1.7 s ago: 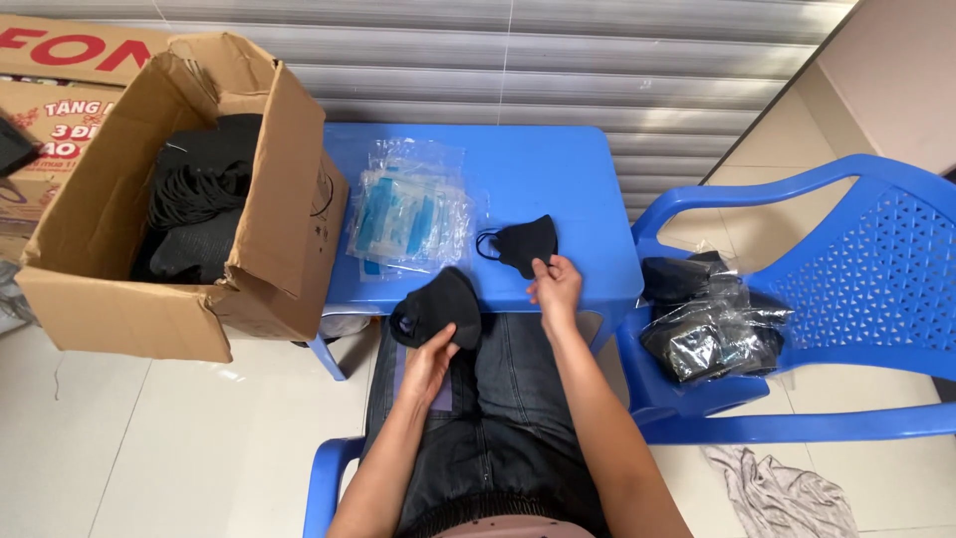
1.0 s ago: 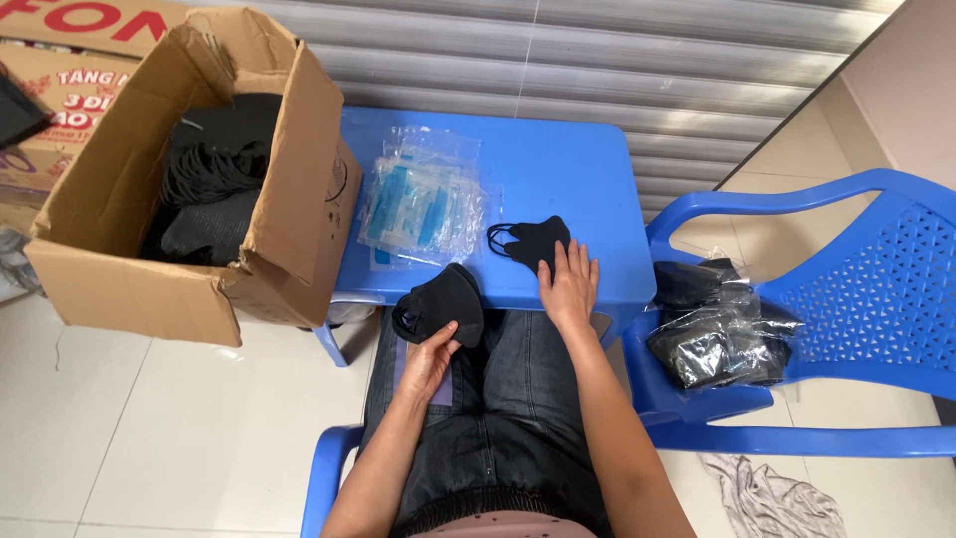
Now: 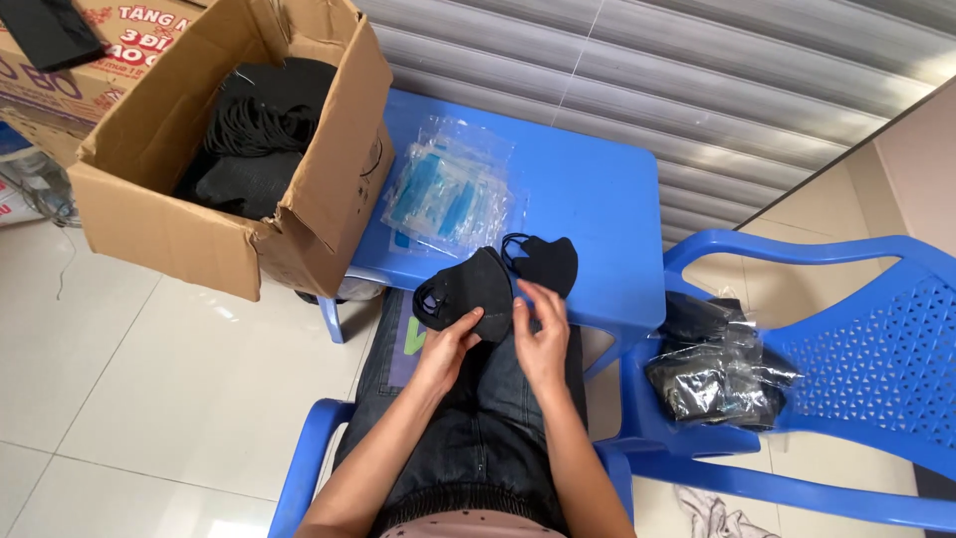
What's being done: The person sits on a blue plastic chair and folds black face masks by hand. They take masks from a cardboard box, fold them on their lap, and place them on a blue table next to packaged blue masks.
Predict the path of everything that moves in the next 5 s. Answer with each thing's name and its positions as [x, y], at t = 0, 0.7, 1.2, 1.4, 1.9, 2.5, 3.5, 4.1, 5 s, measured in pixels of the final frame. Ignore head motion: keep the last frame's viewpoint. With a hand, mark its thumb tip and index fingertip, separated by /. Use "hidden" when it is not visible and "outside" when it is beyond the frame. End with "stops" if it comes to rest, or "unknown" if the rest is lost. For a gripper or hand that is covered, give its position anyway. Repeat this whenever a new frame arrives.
black face mask: hidden [462, 300] [546, 259] [547, 265] [549, 262] [555, 269] [555, 269] hidden hidden
black face mask: hidden hidden hidden hidden hidden hidden [475, 301] [557, 267] [565, 267]
right hand: [517, 301]/[517, 282] [492, 315]/[490, 308] [565, 277]/[572, 277] [565, 281]/[577, 274] [564, 281]/[570, 274] [532, 306]/[524, 294] [511, 316]/[510, 308] [571, 286]/[582, 281] [562, 294]/[562, 282]

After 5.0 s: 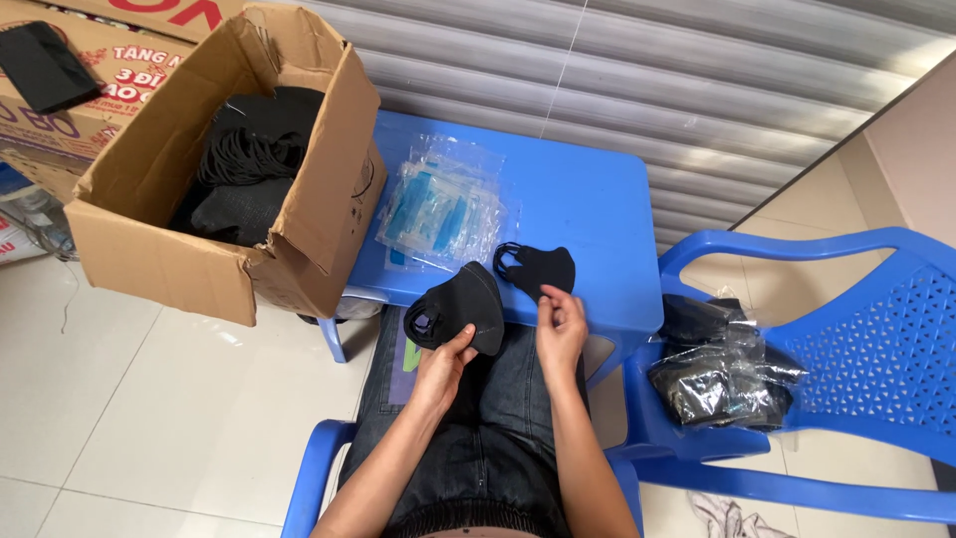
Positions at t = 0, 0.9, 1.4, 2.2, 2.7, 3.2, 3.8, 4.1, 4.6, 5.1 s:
bunch of black face masks: [457, 309] [450, 307] [451, 305] [450, 308] [462, 317] [463, 319] [456, 303] [447, 302] [466, 283] [475, 297]
black face mask: hidden hidden hidden hidden hidden [472, 317] [507, 288] [542, 273] stops
left hand: [475, 325]/[456, 310] [474, 324]/[459, 311] [471, 323]/[459, 313] [470, 323]/[456, 309] [484, 338]/[469, 321] [487, 338]/[470, 320] [474, 319]/[460, 306] [466, 313]/[448, 300] [485, 295]/[463, 281] [499, 308]/[476, 300]
right hand: [545, 301]/[544, 288] [495, 322]/[498, 302] [488, 327]/[500, 303] [495, 321]/[493, 314] [495, 318]/[505, 291] [496, 319]/[506, 302] [536, 306]/[539, 304] [558, 292]/[570, 289] [553, 295]/[562, 286] [498, 308]/[520, 275]

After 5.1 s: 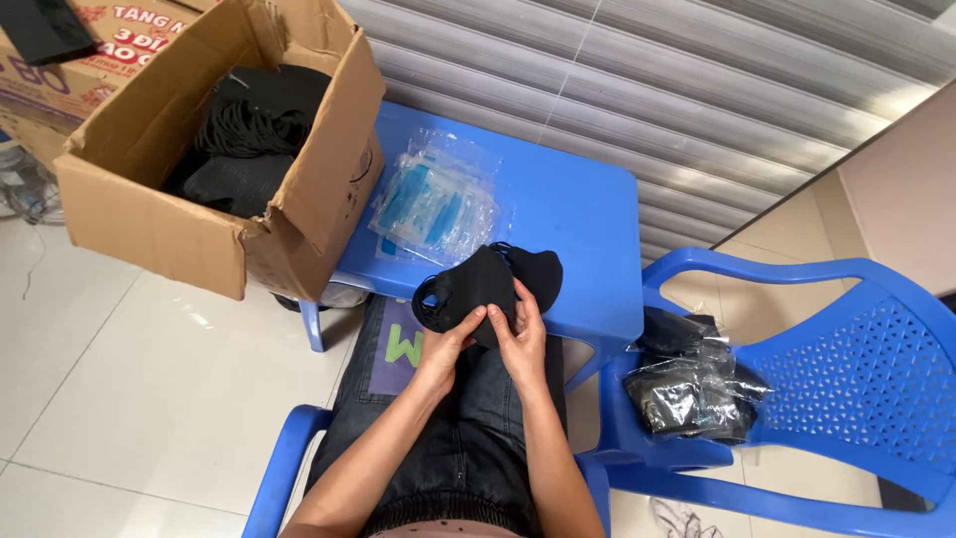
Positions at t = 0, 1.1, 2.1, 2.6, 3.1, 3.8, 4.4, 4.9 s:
bunch of black face masks: [468, 294] [455, 294] [456, 294] [471, 303] [470, 312] [448, 298] [453, 298] [458, 299]
black face mask: hidden [461, 304] [532, 274] [539, 269] [539, 269] hidden hidden hidden
left hand: [491, 307]/[468, 298] [480, 314]/[460, 304] [476, 307]/[452, 298] [489, 312]/[466, 305] [497, 323]/[475, 315] [468, 313]/[451, 302] [475, 315]/[455, 302] [482, 308]/[461, 302]
right hand: [490, 308]/[514, 276] [495, 313]/[490, 303] [541, 299]/[565, 284] [532, 289]/[529, 278] [507, 297]/[511, 289] [534, 290]/[537, 292] [541, 297]/[565, 285] [543, 296]/[557, 283]

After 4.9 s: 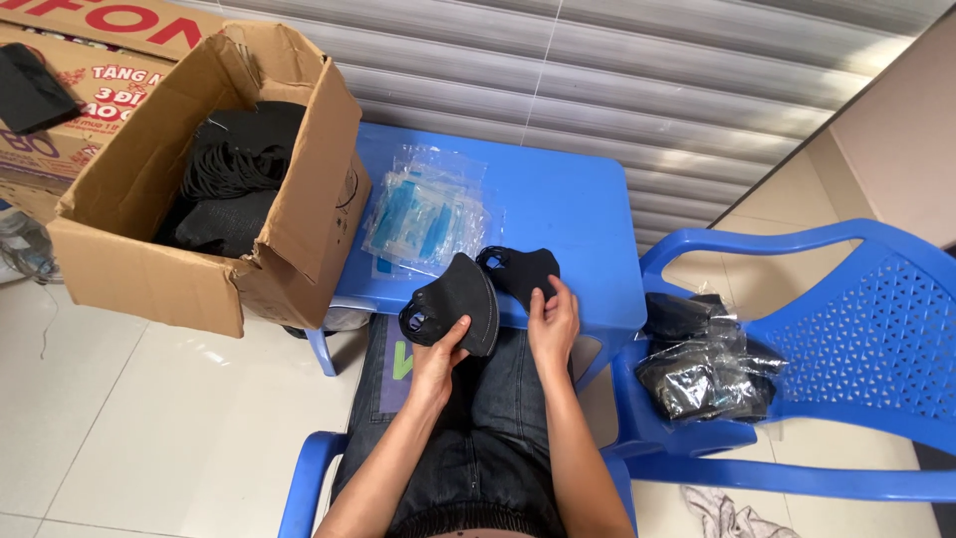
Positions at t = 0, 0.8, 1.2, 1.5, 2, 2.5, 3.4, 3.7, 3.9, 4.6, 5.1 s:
bunch of black face masks: [453, 306] [456, 312] [448, 314] [440, 307] [450, 307] [458, 307] [469, 319] [450, 309] [441, 309] [448, 305] [455, 306]
black face mask: hidden [462, 305] [472, 293] [523, 272] [524, 273] [529, 272] [529, 272] [529, 272] hidden hidden hidden
black face mask: hidden hidden hidden hidden hidden hidden hidden [464, 301] [500, 271] [527, 274] [530, 273]
left hand: [477, 313]/[456, 310] [483, 318]/[466, 313] [477, 319]/[460, 310] [462, 315]/[444, 310] [471, 313]/[450, 311] [482, 311]/[462, 307] [487, 337]/[473, 322] [475, 322]/[461, 311] [463, 322]/[448, 310] [466, 318]/[448, 308] [472, 316]/[457, 309]
right hand: [537, 293]/[550, 279] [495, 305]/[496, 294] [504, 301]/[508, 294] [544, 288]/[552, 283] [545, 293]/[559, 279] [494, 304]/[505, 280] [511, 302]/[508, 290] [491, 313]/[492, 306] [524, 297]/[527, 290] [545, 300]/[555, 288] [546, 297]/[553, 284]

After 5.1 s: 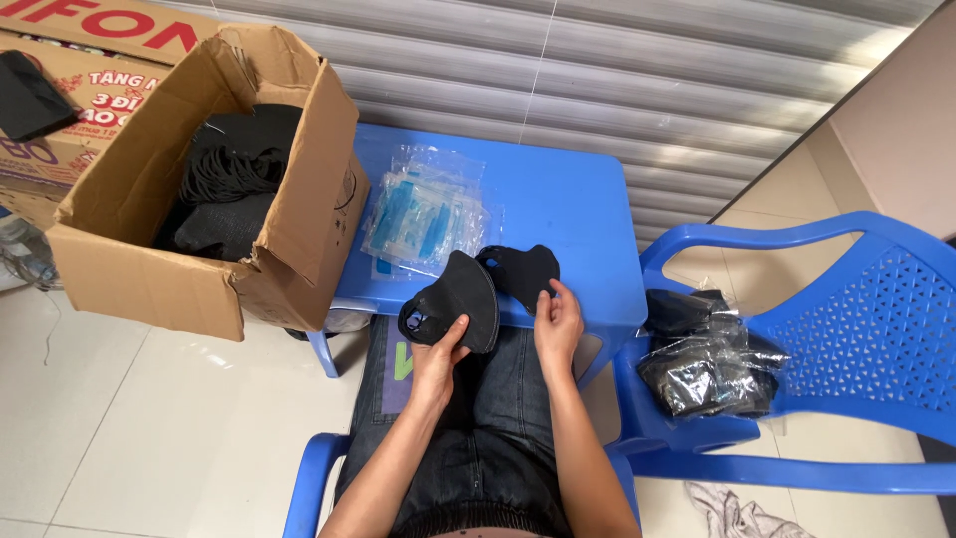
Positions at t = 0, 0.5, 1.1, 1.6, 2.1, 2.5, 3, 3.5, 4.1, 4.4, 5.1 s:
bunch of black face masks: [453, 305] [470, 310] [468, 320] [446, 308] [445, 306] [449, 307] [451, 306] [475, 328] [447, 311] stops
black face mask: hidden hidden hidden [466, 293] [524, 272] [524, 271] [524, 271] [524, 271] [524, 271] hidden hidden
black face mask: hidden hidden hidden hidden hidden hidden hidden hidden [458, 306] [519, 263] [521, 273]
left hand: [470, 315]/[454, 308] [490, 332]/[476, 317] [488, 338]/[477, 325] [470, 322]/[459, 315] [462, 321]/[446, 312] [469, 320]/[454, 310] [469, 318]/[455, 310] [496, 336]/[483, 328] [472, 319]/[459, 313] [460, 317]/[445, 311] [463, 314]/[449, 311]
right hand: [544, 295]/[551, 282] [507, 306]/[516, 275] [510, 303]/[510, 292] [501, 308]/[503, 301] [544, 292]/[553, 285] [540, 296]/[557, 280] [536, 296]/[543, 279] [512, 297]/[514, 275] [490, 317]/[487, 309] [537, 285]/[543, 285] [542, 292]/[559, 277]

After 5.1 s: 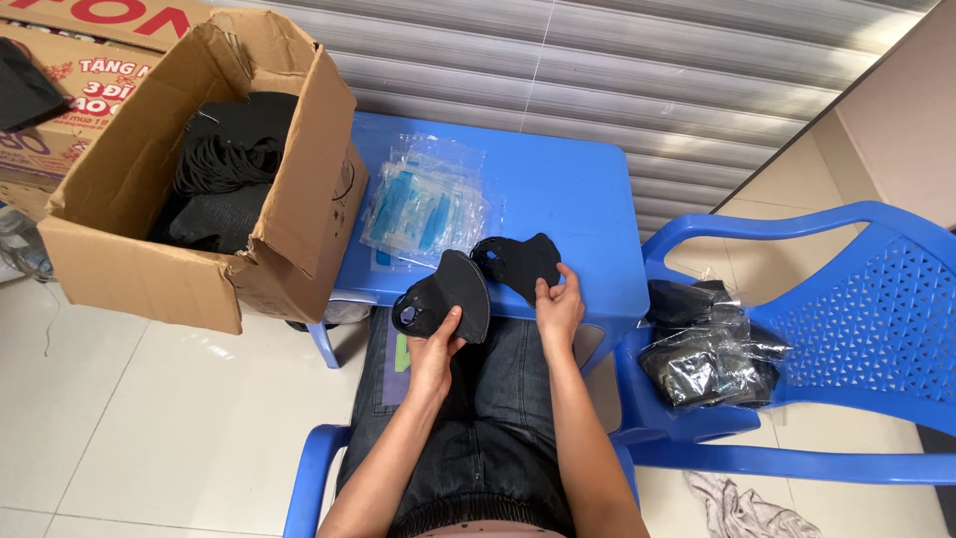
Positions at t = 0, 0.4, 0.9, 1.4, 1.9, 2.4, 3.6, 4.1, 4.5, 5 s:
bunch of black face masks: [445, 299] [461, 300] [478, 312] [463, 304] [450, 292] [440, 292] [464, 296] [485, 310] [487, 328] [489, 335]
black face mask: hidden hidden hidden [469, 301] [465, 308] [522, 262] stops
left hand: [462, 304]/[448, 301] [484, 314]/[468, 303] [494, 333]/[484, 321] [484, 322]/[473, 308] [476, 315]/[462, 304] [461, 310]/[446, 301] [481, 317]/[468, 305] [500, 331]/[485, 321] [505, 344]/[494, 334] [504, 351]/[494, 342]
right hand: [543, 282]/[559, 266] [493, 302]/[507, 271] [510, 293]/[510, 262] [500, 301]/[506, 289] [498, 297]/[502, 287] [544, 276]/[556, 268] [551, 286]/[545, 274] [514, 317]/[530, 284] [518, 310]/[518, 285] [525, 311]/[521, 309]

